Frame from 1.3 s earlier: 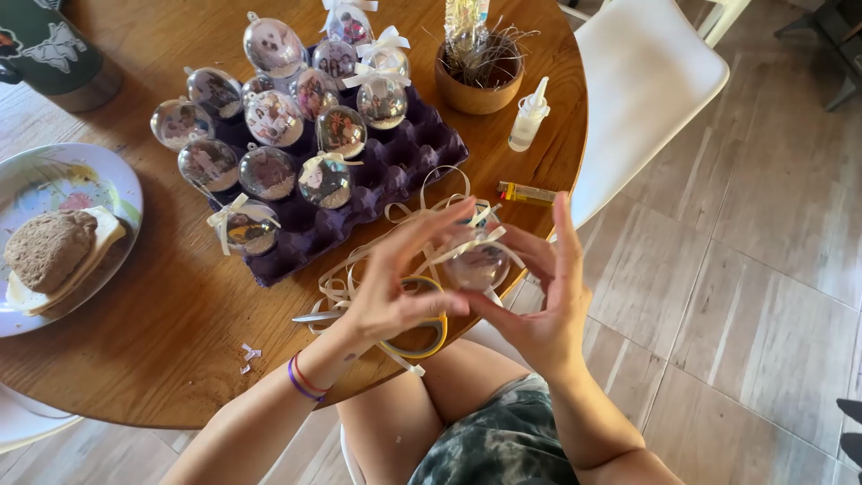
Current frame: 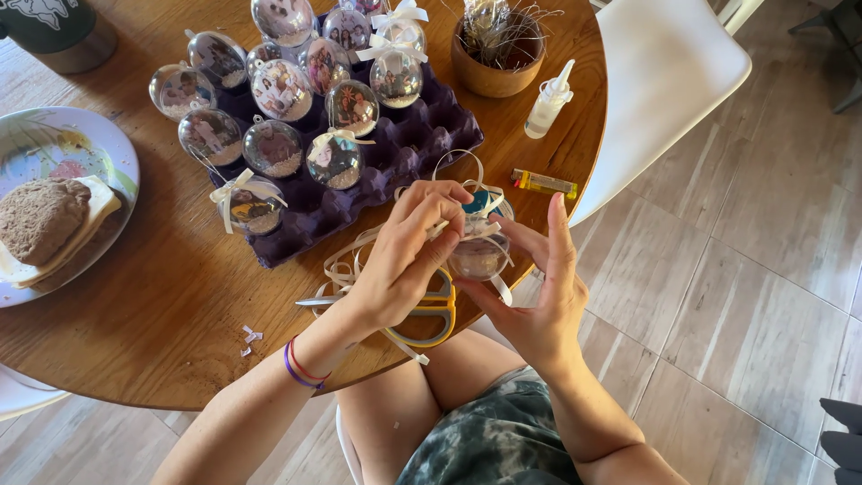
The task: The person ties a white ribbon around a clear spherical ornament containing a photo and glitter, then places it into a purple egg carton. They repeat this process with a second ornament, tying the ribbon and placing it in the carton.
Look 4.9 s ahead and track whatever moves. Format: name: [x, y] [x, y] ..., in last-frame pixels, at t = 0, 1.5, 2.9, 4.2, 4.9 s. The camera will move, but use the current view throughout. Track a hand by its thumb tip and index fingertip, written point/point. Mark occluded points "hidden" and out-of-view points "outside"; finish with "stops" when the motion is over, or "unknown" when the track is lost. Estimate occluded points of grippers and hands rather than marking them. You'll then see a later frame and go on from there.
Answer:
left hand: [452, 229]/[459, 238] [490, 284]/[482, 190] [489, 295]/[480, 190] [483, 289]/[466, 181] [488, 299]/[475, 182]
right hand: [457, 271]/[561, 195] [449, 301]/[567, 189] [485, 276]/[529, 261] [482, 269]/[518, 230] [712, 241]/[749, 255]

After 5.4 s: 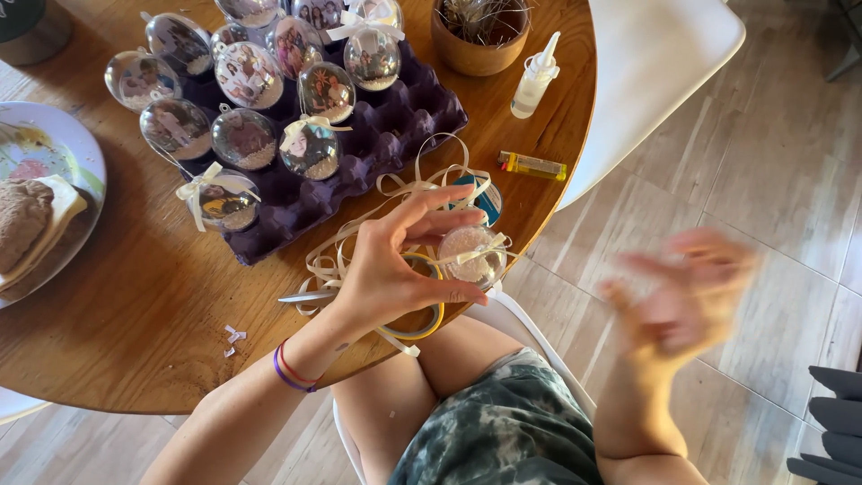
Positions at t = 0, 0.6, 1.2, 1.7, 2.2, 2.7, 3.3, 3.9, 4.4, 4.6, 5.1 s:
clear photo ornament with white ribbon bow: [473, 256] [462, 253] [458, 253] [461, 255] [466, 259] [469, 259] [468, 255] [473, 257] [464, 240] [406, 174] [84, 118]
left hand: [484, 305]/[472, 192] [484, 302]/[464, 191] [484, 300]/[463, 191] [483, 301]/[466, 191] [481, 297]/[466, 190] [481, 296]/[470, 192] [481, 294]/[474, 208] [483, 294]/[481, 222] [477, 284]/[468, 201] [429, 216]/[389, 128] [165, 164]/outside
right hand: [603, 281]/[626, 258] [516, 259]/[501, 254] [505, 258]/[490, 254] [519, 286]/[524, 260] [664, 268]/[668, 259] outside [804, 277]/[804, 282] [809, 304]/[744, 248] [635, 220]/[652, 207] [581, 207]/[588, 209] [578, 208]/[572, 207]

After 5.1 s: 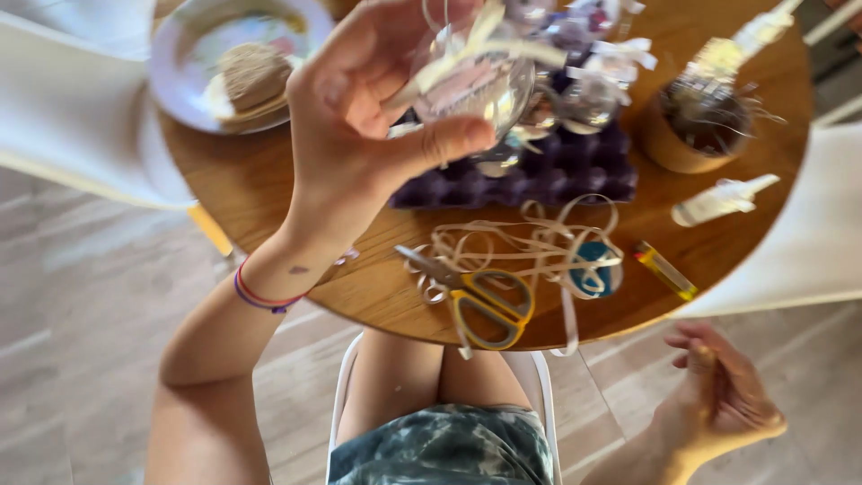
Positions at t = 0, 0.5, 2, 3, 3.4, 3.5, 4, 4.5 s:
clear photo ornament with white ribbon bow: [474, 84] [567, 247] [556, 285] stops
left hand: [494, 137]/[447, 13] [573, 294]/[592, 214] [558, 338]/[589, 261] stops
right hand: [699, 335]/[695, 330] [639, 339]/[666, 340] [587, 313]/[583, 341] [601, 322]/[583, 347] [599, 325]/[578, 349] [601, 325]/[575, 348] [581, 323]/[573, 347] [586, 324]/[579, 352]

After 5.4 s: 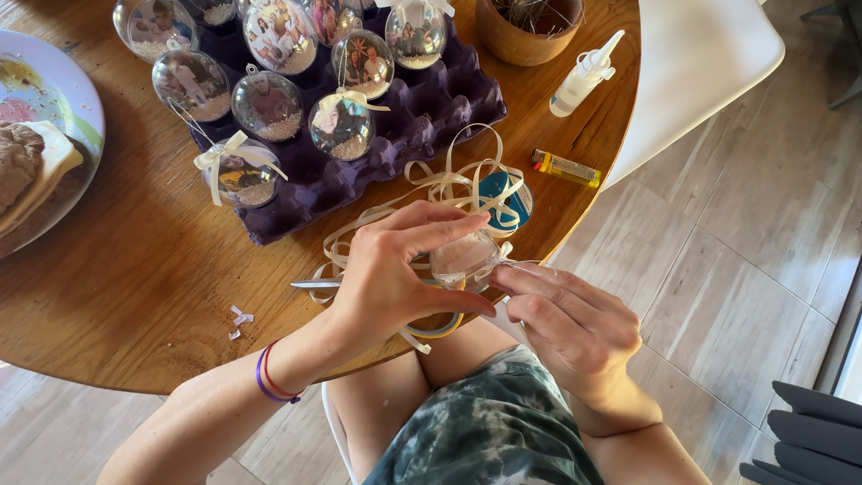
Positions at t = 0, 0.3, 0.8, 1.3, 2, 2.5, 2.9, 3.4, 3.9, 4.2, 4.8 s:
left hand: [490, 308]/[486, 217] [495, 305]/[487, 211] [494, 308]/[486, 217] [496, 307]/[487, 214] [486, 298]/[492, 231] stops
right hand: [498, 295]/[515, 314] [518, 284]/[520, 313] [502, 289]/[511, 311] [524, 281]/[518, 313] [734, 225]/[758, 219] [633, 250]/[637, 260] [522, 278]/[551, 236] [517, 261]/[524, 262] [523, 257]/[518, 259] [525, 272]/[545, 248] [507, 271]/[512, 266]

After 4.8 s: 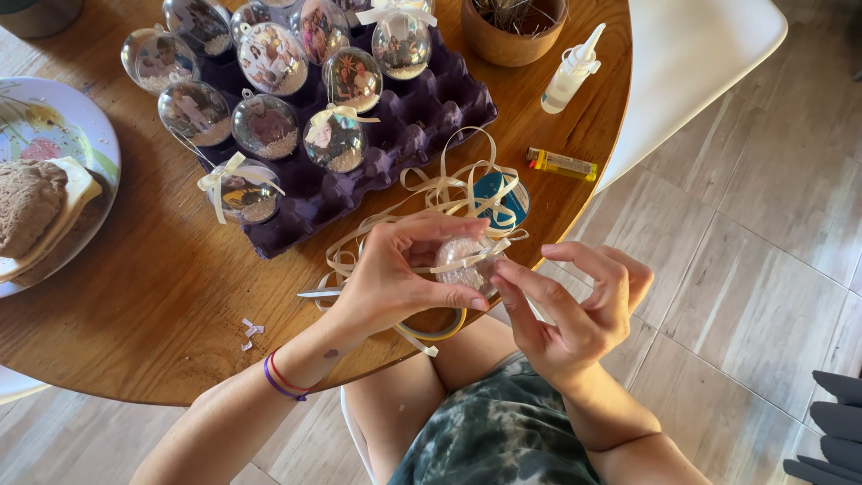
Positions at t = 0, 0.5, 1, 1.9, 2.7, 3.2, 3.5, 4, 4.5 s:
left hand: [494, 314]/[488, 231] [493, 314]/[481, 221] [491, 310]/[481, 217] [490, 306]/[477, 217] [487, 306]/[475, 217] [491, 308]/[476, 219] [489, 306]/[486, 230] [490, 307]/[473, 210] [492, 297]/[471, 212]
right hand: [499, 269]/[504, 263] [493, 270]/[501, 262] [486, 271]/[497, 258] [488, 266]/[497, 265] [483, 269]/[492, 268] [517, 279]/[507, 268] [575, 250]/[545, 233] [493, 265]/[502, 261] [492, 257]/[496, 262]

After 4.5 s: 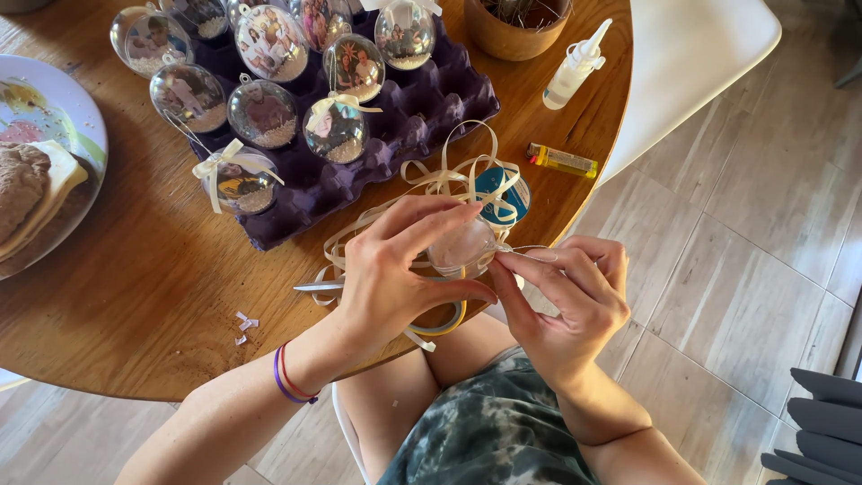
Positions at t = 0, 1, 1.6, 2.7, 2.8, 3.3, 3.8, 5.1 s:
right hand: [496, 250]/[501, 256] [757, 295]/[776, 281] [722, 244]/[716, 243] [505, 269]/[561, 313] [502, 263]/[551, 312] [492, 257]/[536, 302] [784, 240]/[792, 201] [489, 252]/[490, 257]

